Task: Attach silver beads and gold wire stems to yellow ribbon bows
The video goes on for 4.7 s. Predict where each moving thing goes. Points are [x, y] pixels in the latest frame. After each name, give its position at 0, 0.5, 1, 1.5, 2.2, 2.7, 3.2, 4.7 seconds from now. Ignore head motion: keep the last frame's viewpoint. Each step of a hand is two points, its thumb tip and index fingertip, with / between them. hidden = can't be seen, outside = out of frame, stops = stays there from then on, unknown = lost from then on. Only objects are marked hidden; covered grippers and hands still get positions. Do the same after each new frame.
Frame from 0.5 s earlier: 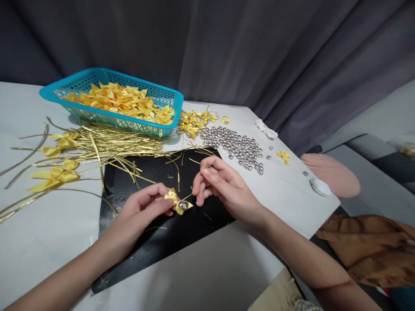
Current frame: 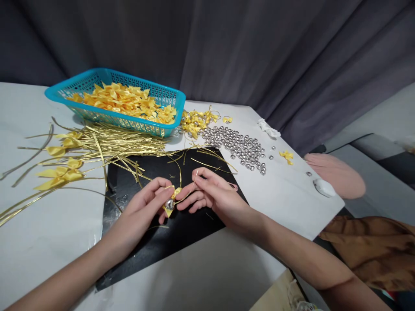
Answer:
yellow ribbon bow with silver bead and thin wire: [171, 201] [179, 193] [184, 192] [181, 190] [181, 192] [182, 192] [182, 192] [175, 192]
left hand: [180, 187]/[173, 196] [187, 202]/[176, 191] [188, 199]/[177, 195] [182, 196]/[175, 195] [180, 198]/[174, 197] [178, 201]/[173, 201] [179, 200]/[173, 199] [169, 207]/[176, 208]
right hand: [191, 171]/[194, 181] [198, 169]/[200, 175] [206, 189]/[200, 193] [195, 186]/[190, 189] [198, 196]/[189, 201] [199, 197]/[190, 203] [199, 197]/[190, 203] [196, 206]/[183, 207]

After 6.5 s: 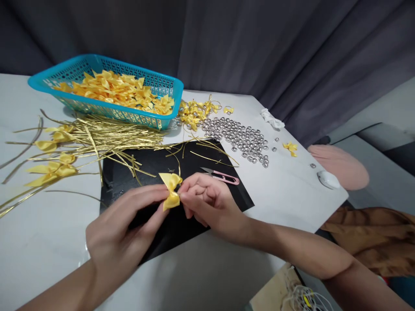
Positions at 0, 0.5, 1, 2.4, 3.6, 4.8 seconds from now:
yellow ribbon bow with silver bead and thin wire: [171, 190] [173, 197] [177, 198] [177, 193] [175, 189] [179, 186]
left hand: [163, 206]/[169, 198] [157, 213]/[174, 210] [159, 212]/[174, 202] [176, 191]/[172, 189] [174, 190]/[167, 177] [173, 184]/[169, 189]
right hand: [174, 198]/[181, 196] [176, 198]/[179, 197] [176, 197]/[175, 196] [188, 187]/[188, 193] [189, 184]/[192, 189] [193, 189]/[187, 195]

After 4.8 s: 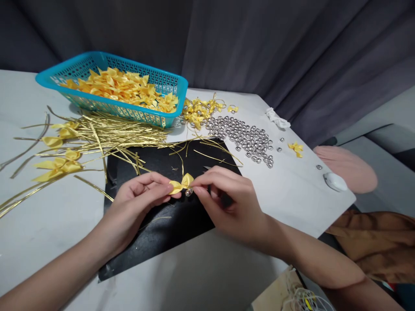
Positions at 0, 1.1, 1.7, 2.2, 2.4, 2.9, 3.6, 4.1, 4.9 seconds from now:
left hand: [177, 183]/[173, 187] [185, 193]/[179, 189] [187, 193]/[174, 195] [185, 191]/[173, 196] [185, 191]/[173, 195] [186, 194]/[173, 198] [181, 200]/[180, 207] [180, 203]/[179, 212] [174, 202]/[178, 208]
right hand: [198, 188]/[191, 194] [189, 194]/[183, 200] [197, 193]/[191, 200] [198, 195]/[191, 203] [198, 195]/[191, 205] [199, 194]/[193, 204] [194, 197]/[188, 207] [193, 198]/[188, 209] [194, 196]/[190, 202]

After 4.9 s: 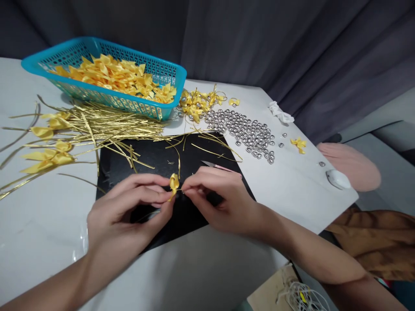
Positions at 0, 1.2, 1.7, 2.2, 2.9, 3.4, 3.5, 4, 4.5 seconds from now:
yellow ribbon bow with silver bead and thin wire: [174, 185] [183, 187] [183, 199] [193, 203] [192, 198] [175, 187] stops
left hand: [167, 196]/[170, 203] [173, 201]/[178, 213] [173, 201]/[178, 208] [180, 215]/[192, 221] [180, 202]/[181, 212] [181, 194]/[164, 196] [180, 192]/[165, 194] [174, 185]/[159, 192] [170, 179]/[168, 183]
right hand: [188, 191]/[184, 196] [188, 173]/[194, 181] [179, 191]/[183, 195] [189, 170]/[191, 177] [196, 161]/[201, 171] [183, 193]/[179, 186] [186, 193]/[177, 193] [174, 207]/[186, 212] [175, 199]/[179, 186]

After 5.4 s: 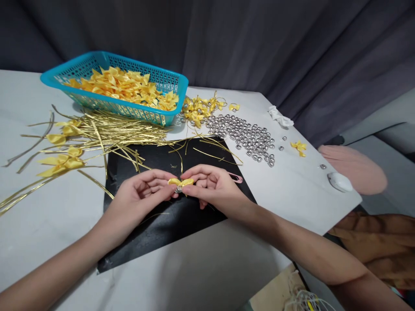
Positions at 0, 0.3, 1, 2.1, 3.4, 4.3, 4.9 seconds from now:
yellow ribbon bow with silver bead and thin wire: [180, 184] [181, 183] [176, 181] [174, 181] [172, 184] [165, 181] [163, 179]
short gold wire strip: [182, 162] [182, 162] [182, 162] [182, 162] [182, 162] [177, 161] [163, 206]
left hand: [182, 184]/[177, 181] [180, 187]/[175, 185] [178, 184]/[175, 179] [176, 183]/[173, 189] [171, 181]/[171, 186] [165, 183]/[164, 181] [179, 189]/[191, 197]
right hand: [177, 193]/[179, 181] [177, 188]/[178, 187] [184, 188]/[182, 171] [169, 201]/[178, 199] [188, 189]/[189, 191] [181, 140]/[179, 144] [182, 219]/[179, 222]

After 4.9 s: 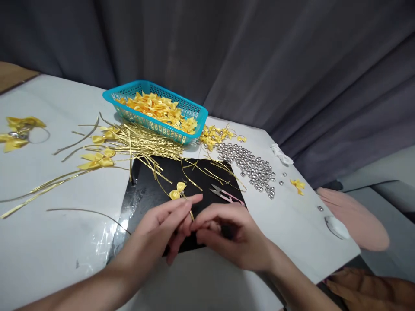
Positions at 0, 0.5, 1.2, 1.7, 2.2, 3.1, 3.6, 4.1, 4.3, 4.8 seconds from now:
short gold wire strip: [190, 212] [189, 221] [199, 214] hidden hidden [176, 225] [186, 211] [199, 213] [201, 213] [203, 211]
left hand: [197, 201]/[201, 211] [187, 198]/[181, 199] [194, 214]/[196, 215] [185, 202]/[202, 228] [175, 231]/[181, 197] [176, 198]/[196, 204] [182, 220]/[201, 209] [195, 214]/[193, 210] [195, 216]/[192, 212] [194, 221]/[192, 221]
right hand: [195, 228]/[191, 231] [197, 247]/[194, 252] [217, 202]/[214, 210] [189, 240]/[183, 250] [182, 260]/[164, 259] [190, 234]/[179, 230] [198, 225]/[190, 229] [205, 207]/[204, 212] [209, 202]/[209, 206] [209, 203]/[210, 206]

